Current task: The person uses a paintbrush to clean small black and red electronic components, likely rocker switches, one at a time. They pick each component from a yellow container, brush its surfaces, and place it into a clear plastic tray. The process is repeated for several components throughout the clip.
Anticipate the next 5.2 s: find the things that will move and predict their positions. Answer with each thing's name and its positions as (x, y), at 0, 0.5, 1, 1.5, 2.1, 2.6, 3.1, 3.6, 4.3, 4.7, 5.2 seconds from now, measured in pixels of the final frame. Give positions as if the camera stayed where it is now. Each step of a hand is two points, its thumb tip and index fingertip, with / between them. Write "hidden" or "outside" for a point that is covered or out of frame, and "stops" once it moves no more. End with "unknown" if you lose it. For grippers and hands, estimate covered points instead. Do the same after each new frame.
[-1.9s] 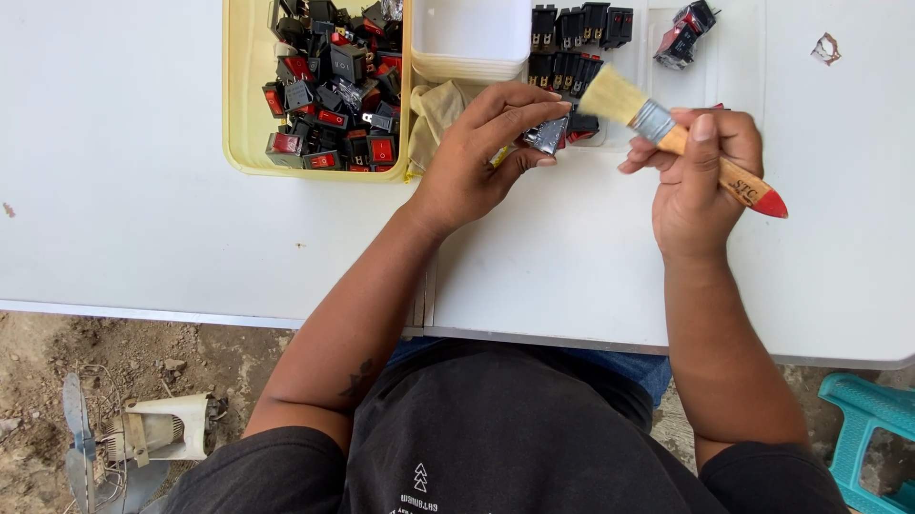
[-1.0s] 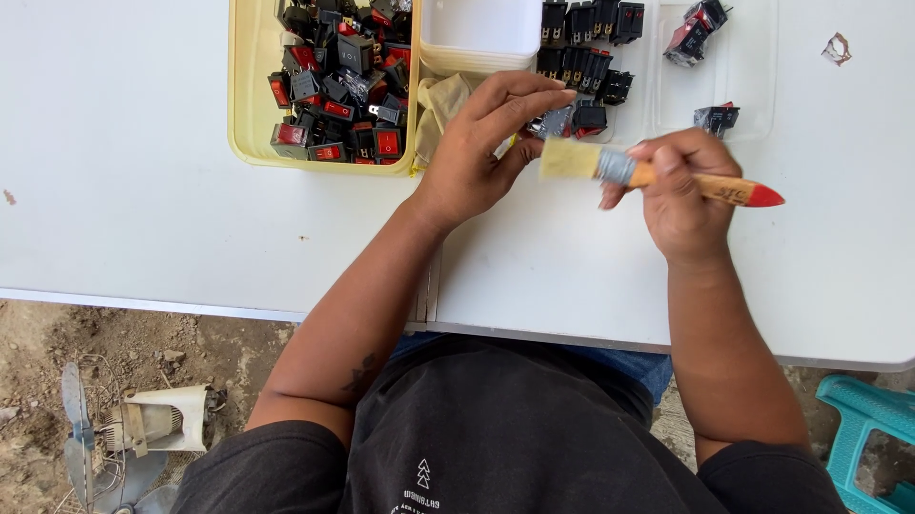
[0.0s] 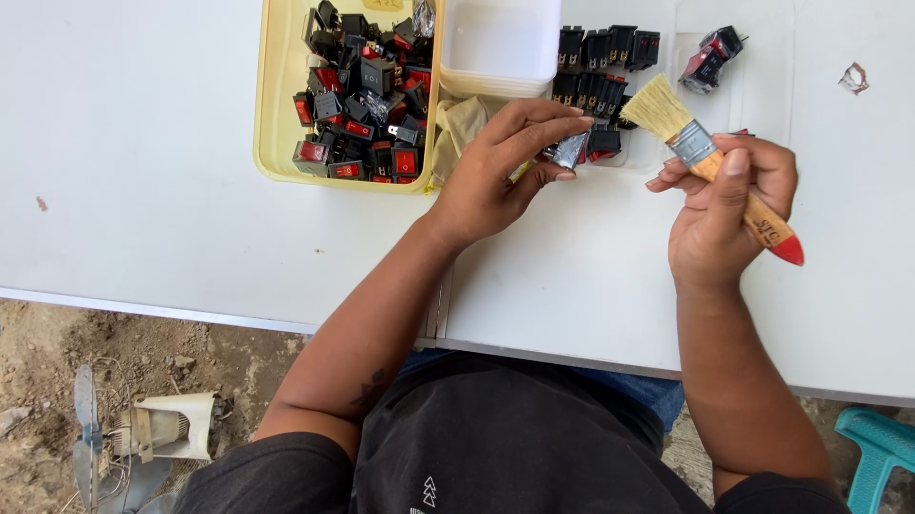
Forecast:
wooden paintbrush with red tip: (712, 167) (689, 208) (708, 171) (698, 199) (683, 205) (670, 214) (681, 208) (700, 198) (703, 172) (699, 188) (696, 191)
left hand: (558, 156)/(584, 123) (571, 168)/(585, 122) (573, 168)/(586, 120) (565, 161)/(583, 122) (560, 155)/(579, 118) (546, 150)/(573, 111) (551, 153)/(576, 116) (552, 159)/(581, 127) (570, 162)/(578, 125) (572, 167)/(583, 131) (574, 170)/(583, 133)
right hand: (740, 156)/(726, 147) (697, 176)/(667, 195) (741, 151)/(710, 153) (709, 170)/(682, 186) (669, 205)/(669, 185) (644, 215)/(651, 198) (664, 206)/(662, 186) (709, 186)/(693, 180) (693, 149)/(687, 150) (685, 174)/(679, 168) (693, 179)/(681, 171)

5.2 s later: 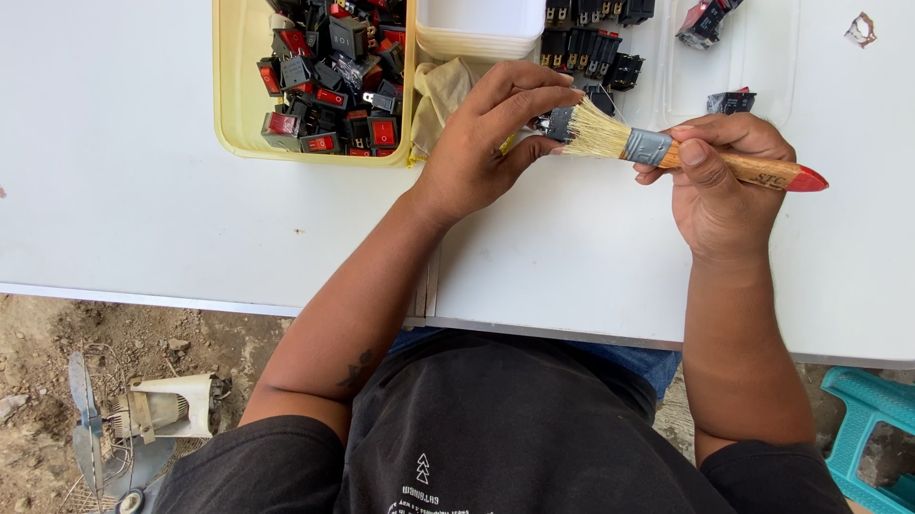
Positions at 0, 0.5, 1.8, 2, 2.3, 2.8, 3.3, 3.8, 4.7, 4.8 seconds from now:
right hand: (691, 145)/(679, 136) (697, 146)/(686, 141) (683, 123)/(679, 124) (676, 122)/(671, 125) (677, 118)/(674, 123) (686, 139)/(680, 136) (718, 140)/(706, 140) (687, 122)/(682, 127) (708, 151)/(695, 144) (716, 158)/(702, 151)

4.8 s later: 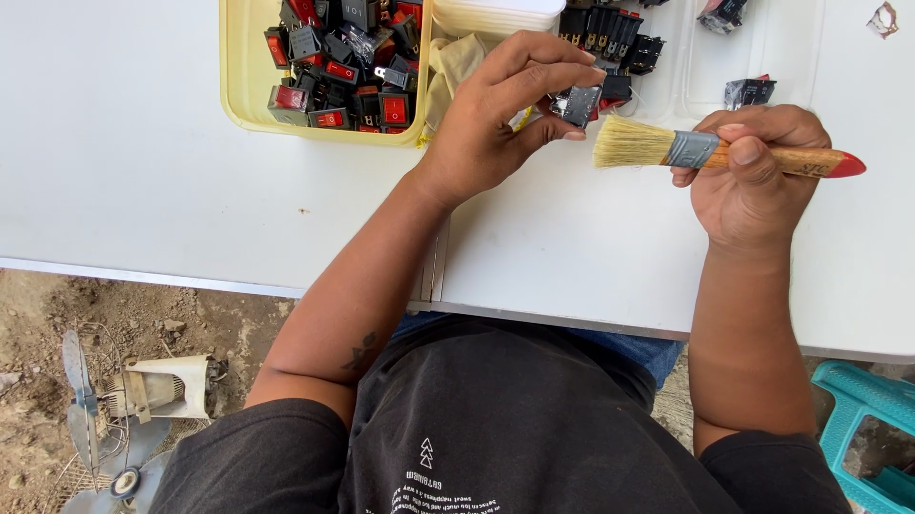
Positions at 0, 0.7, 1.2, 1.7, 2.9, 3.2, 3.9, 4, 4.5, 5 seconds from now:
wooden paintbrush with red tip: (729, 153) (719, 154) (747, 121) (698, 155) (695, 154) (701, 148) (735, 123) (713, 135) (706, 151) (719, 150)
black and red rocker switch with clear cover: (579, 106) (573, 95) (583, 114) (578, 98) (572, 87) (575, 92) (571, 91) (572, 94) (571, 92) (567, 84)
left hand: (585, 122)/(594, 75) (584, 114)/(591, 64) (590, 134)/(602, 83) (585, 120)/(596, 65) (583, 113)/(591, 57) (581, 118)/(593, 61) (580, 115)/(592, 60) (581, 121)/(592, 62) (577, 116)/(592, 62) (575, 108)/(586, 52)
right hand: (738, 144)/(722, 137) (704, 131)/(693, 139) (764, 94)/(749, 105) (674, 136)/(672, 144) (678, 129)/(676, 146) (685, 128)/(683, 137) (758, 96)/(744, 106) (720, 110)/(708, 120) (701, 124)/(690, 133) (727, 123)/(709, 136)

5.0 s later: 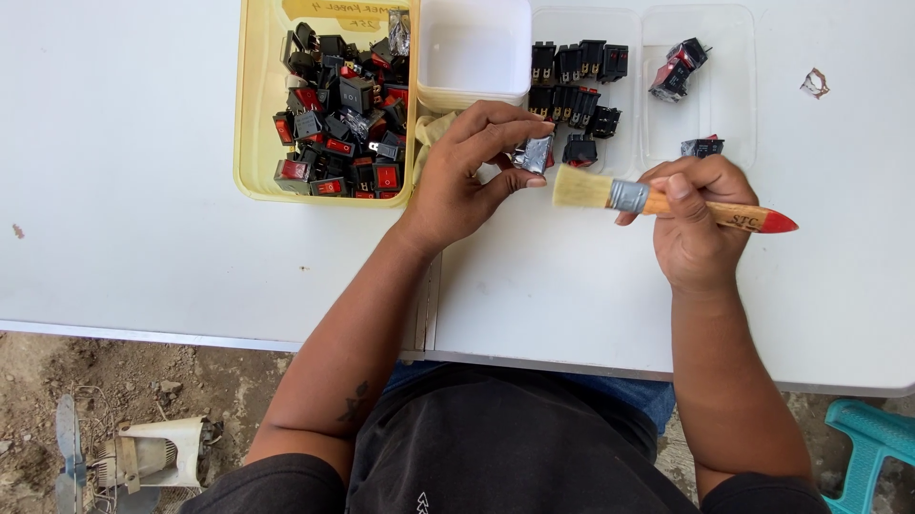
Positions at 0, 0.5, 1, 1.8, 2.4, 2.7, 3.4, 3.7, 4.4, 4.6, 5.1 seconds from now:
wooden paintbrush with red tip: (673, 204) (683, 186) (668, 209) (675, 203) (661, 204) (672, 183) (664, 203) (706, 182) (635, 235) (650, 220) (658, 224)
black and red rocker switch with clear cover: (533, 154) (541, 164) (540, 163) (537, 163) (539, 165) (545, 171) (541, 167) (540, 139) (541, 138) (552, 149) (549, 152)
left hand: (543, 173)/(546, 129) (550, 187)/(554, 141) (543, 178)/(554, 138) (543, 182)/(552, 137) (544, 182)/(554, 141) (553, 191)/(558, 145) (550, 185)/(557, 142) (535, 160)/(538, 112) (532, 152)/(547, 112) (550, 164)/(551, 118) (557, 171)/(554, 122)
right hand: (676, 181)/(664, 192) (691, 164)/(681, 170) (660, 182)/(651, 196) (675, 176)/(665, 194) (658, 178)/(645, 193) (683, 159)/(672, 169) (662, 175)/(652, 191) (726, 154)/(708, 172) (632, 210)/(628, 213) (638, 196)/(636, 210) (660, 199)/(648, 210)

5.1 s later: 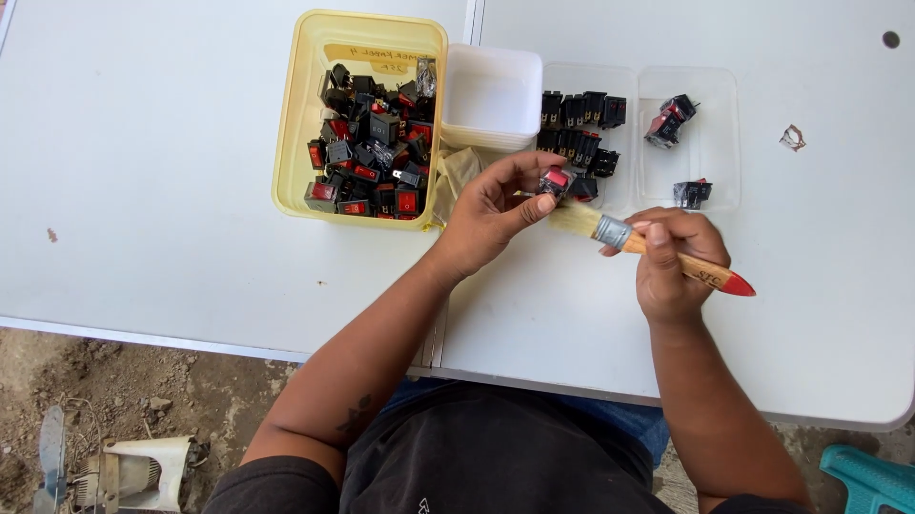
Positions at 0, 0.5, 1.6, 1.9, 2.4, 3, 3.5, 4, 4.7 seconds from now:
wooden paintbrush with red tip: (652, 251) (660, 239) (652, 238) (660, 231) (654, 238) (653, 243) (662, 245) (619, 263) (762, 208)
black and red rocker switch with clear cover: (555, 183) (557, 183) (553, 179) (556, 182) (554, 182) (551, 182) (545, 173) (570, 208) (655, 147)
left hand: (562, 200)/(560, 158) (567, 211)/(557, 158) (566, 204)/(555, 155) (564, 208)/(555, 158) (552, 205)/(553, 162) (552, 201)/(553, 162) (554, 185)/(547, 153) (573, 210)/(577, 193) (535, 173)/(558, 189)
right hand: (654, 229)/(643, 239) (675, 218)/(656, 222) (657, 216)/(640, 225) (668, 210)/(652, 215) (655, 214)/(641, 224) (663, 222)/(648, 228) (671, 219)/(659, 235) (563, 244)/(611, 188) (736, 172)/(746, 169)

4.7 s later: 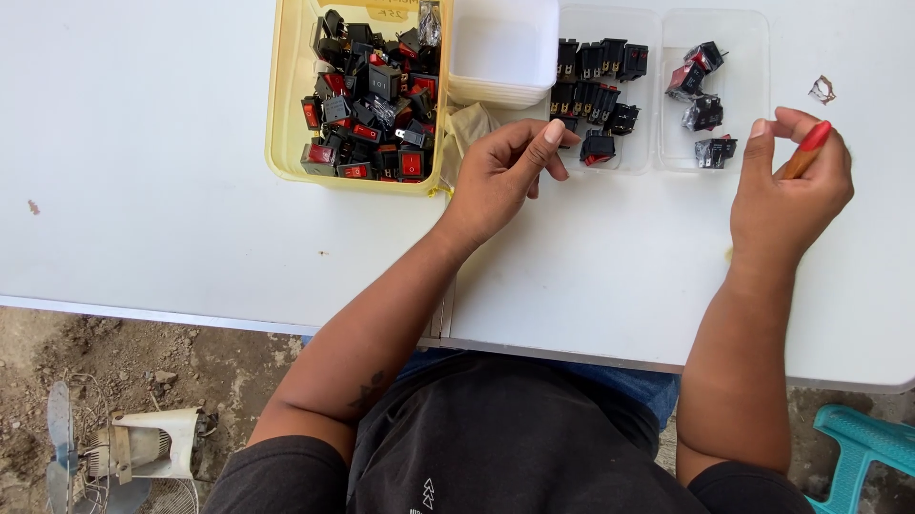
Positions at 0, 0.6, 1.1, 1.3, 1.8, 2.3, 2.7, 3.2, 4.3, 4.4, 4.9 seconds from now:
wooden paintbrush with red tip: (793, 166) (727, 165) (776, 188) (753, 217) (712, 222) (696, 225) (714, 221) (759, 132) (672, 179) (668, 195) (690, 192)
black and red rocker switch with clear cover: hidden hidden hidden hidden hidden (347, 26) (496, 146) (589, 151) (556, 159) stops
left hand: (554, 129)/(576, 148) (558, 132)/(570, 156) (627, 259)/(585, 250) (635, 301)/(605, 270) (396, 127)/(358, 103) (344, 42)/(333, 24) (515, 176)/(484, 109) (584, 169)/(586, 120) (561, 178)/(564, 132) stops
right hand: (767, 127)/(778, 123) (708, 139)/(707, 163) (787, 138)/(756, 142) (838, 228)/(794, 139) (759, 208)/(707, 165) (722, 202)/(678, 175) (730, 261)/(710, 190) (799, 158)/(775, 123) (693, 181)/(667, 168) (688, 186)/(661, 185) (708, 177)/(684, 180)

